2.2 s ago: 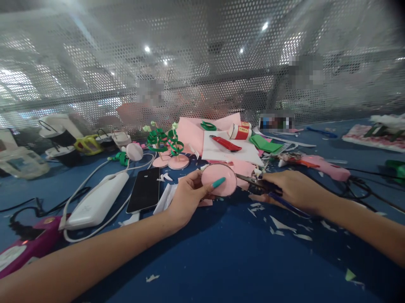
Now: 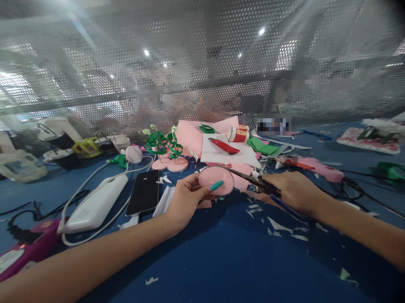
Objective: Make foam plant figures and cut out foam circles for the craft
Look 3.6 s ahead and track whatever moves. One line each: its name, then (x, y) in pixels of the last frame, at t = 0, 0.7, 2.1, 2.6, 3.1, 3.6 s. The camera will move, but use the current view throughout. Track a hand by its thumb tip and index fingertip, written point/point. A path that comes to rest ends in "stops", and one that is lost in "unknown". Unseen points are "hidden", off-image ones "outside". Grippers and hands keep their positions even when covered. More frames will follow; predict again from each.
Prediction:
blue-handled scissors: (266, 186) (267, 184) hidden (260, 190) (260, 190) (272, 169)
left hand: (219, 184)/(213, 182) (221, 185)/(213, 172) (212, 175)/(210, 168) (216, 182)/(210, 170) (212, 180)/(207, 174) (223, 189)/(211, 173)

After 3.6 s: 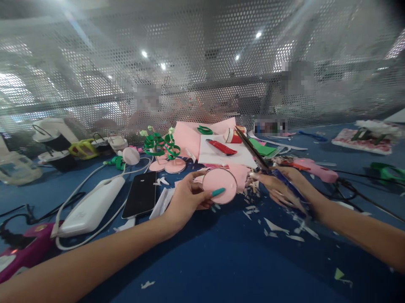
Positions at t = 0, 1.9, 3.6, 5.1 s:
pink foam circle: (220, 185) (233, 178) (205, 168) (204, 184)
blue-handled scissors: (269, 171) (264, 173) (265, 168) (268, 184)
left hand: (220, 191)/(208, 175) (202, 173)/(206, 167) (213, 180)/(206, 171) (198, 189)/(202, 173)
right hand: (253, 180)/(265, 186) (253, 182)/(267, 193) (257, 177)/(263, 188) (261, 184)/(278, 193)

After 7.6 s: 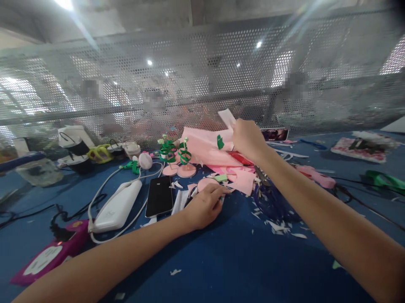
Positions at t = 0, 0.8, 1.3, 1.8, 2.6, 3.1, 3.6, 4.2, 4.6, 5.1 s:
white foam sheet: (229, 121) (254, 202) (256, 211) (264, 205) (225, 140) (294, 182) (255, 178) (263, 209) (259, 208) (252, 207)
red and white paper cup: hidden hidden (243, 142) (245, 144) (306, 133) (314, 132) (309, 129) (239, 177) (243, 172) (247, 171)
left hand: (219, 200)/(232, 193) (228, 206)/(238, 194) (231, 218)/(245, 211) (219, 202)/(242, 198) (209, 175)/(208, 165) (223, 198)/(234, 185) (219, 187)/(227, 179) (231, 207)/(245, 204) (235, 221)/(249, 218) (201, 197)/(209, 180)
right hand: (234, 128)/(234, 131) (216, 152)/(221, 146) (230, 145)/(236, 138) (251, 140)/(249, 137) (316, 132)/(308, 129) (328, 128)/(321, 122) (323, 126)/(309, 126) (254, 176)/(242, 167) (255, 171)/(249, 174) (259, 171)/(249, 160)

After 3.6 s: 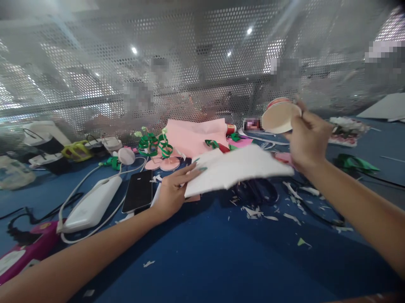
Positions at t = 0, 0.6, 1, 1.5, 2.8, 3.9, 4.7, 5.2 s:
white foam sheet: (233, 168) (240, 198) (232, 197) (223, 215) stops
red and white paper cup: (280, 116) (217, 169) (222, 163) (224, 162) (181, 170) stops
white marker pen: hidden hidden hidden hidden (229, 210) (247, 183) (231, 179) (225, 191)
left hand: (193, 180)/(201, 171) (204, 198)/(217, 195) (206, 212)/(220, 208) (176, 190)/(186, 173) (201, 203)/(214, 183) (190, 188)/(204, 180) (152, 175)/(158, 174) (165, 201)/(177, 162)
right hand: (292, 112)/(282, 113) (229, 167)/(219, 158) (230, 162)/(227, 164) (233, 161)/(224, 151) (204, 208)/(211, 212) (232, 166)/(232, 195) (217, 191)/(218, 167) (212, 203)/(210, 177)

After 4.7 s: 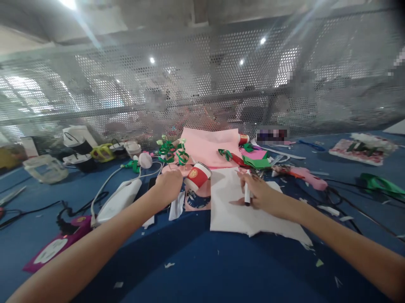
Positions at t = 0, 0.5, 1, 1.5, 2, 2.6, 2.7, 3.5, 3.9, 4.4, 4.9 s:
red and white paper cup: (198, 176) (198, 176) (201, 174) (215, 180) (216, 178) stops
white marker pen: (247, 190) (241, 201) (240, 204) (251, 186) (257, 182) (268, 181) (268, 181) (267, 180) stops
left hand: (174, 181)/(178, 179) (186, 205)/(196, 170) (191, 182)/(197, 167) (218, 187)/(226, 164) (222, 192)/(220, 174) (223, 192)/(218, 171) (223, 192)/(218, 171) (223, 193)/(219, 173) (223, 193)/(221, 165) stops
right hand: (234, 201)/(234, 177) (229, 212)/(227, 186) (229, 211)/(224, 187) (246, 189)/(251, 185) (250, 186)/(255, 183) (260, 172)/(248, 182) (260, 173)/(248, 183) (261, 170)/(250, 180) (260, 170)/(250, 182) (260, 169)/(255, 176) (260, 169)/(254, 178)

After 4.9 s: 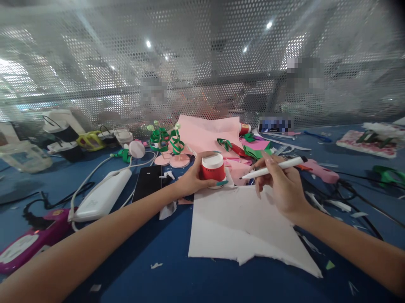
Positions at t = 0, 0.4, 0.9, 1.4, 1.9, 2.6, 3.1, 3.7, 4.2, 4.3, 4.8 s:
white marker pen: (273, 168) (273, 168) (275, 166) (269, 167) (268, 168) (269, 167) (259, 171) (253, 174) (251, 174) (250, 176) (245, 182)
left hand: (220, 185)/(217, 155) (220, 184)/(214, 149) (219, 184)/(214, 151) (218, 184)/(214, 153) (219, 186)/(217, 152) (219, 184)/(213, 149) (218, 184)/(214, 154) (215, 174)/(218, 154) stops
right hand: (266, 157)/(257, 169) (266, 157)/(258, 170) (270, 152)/(263, 167) (262, 155)/(257, 167) (262, 156)/(256, 169) (263, 155)/(257, 167) (249, 164)/(254, 172) (249, 164)/(247, 180) (243, 167)/(244, 175) (243, 169)/(244, 177) (237, 181)/(238, 188)

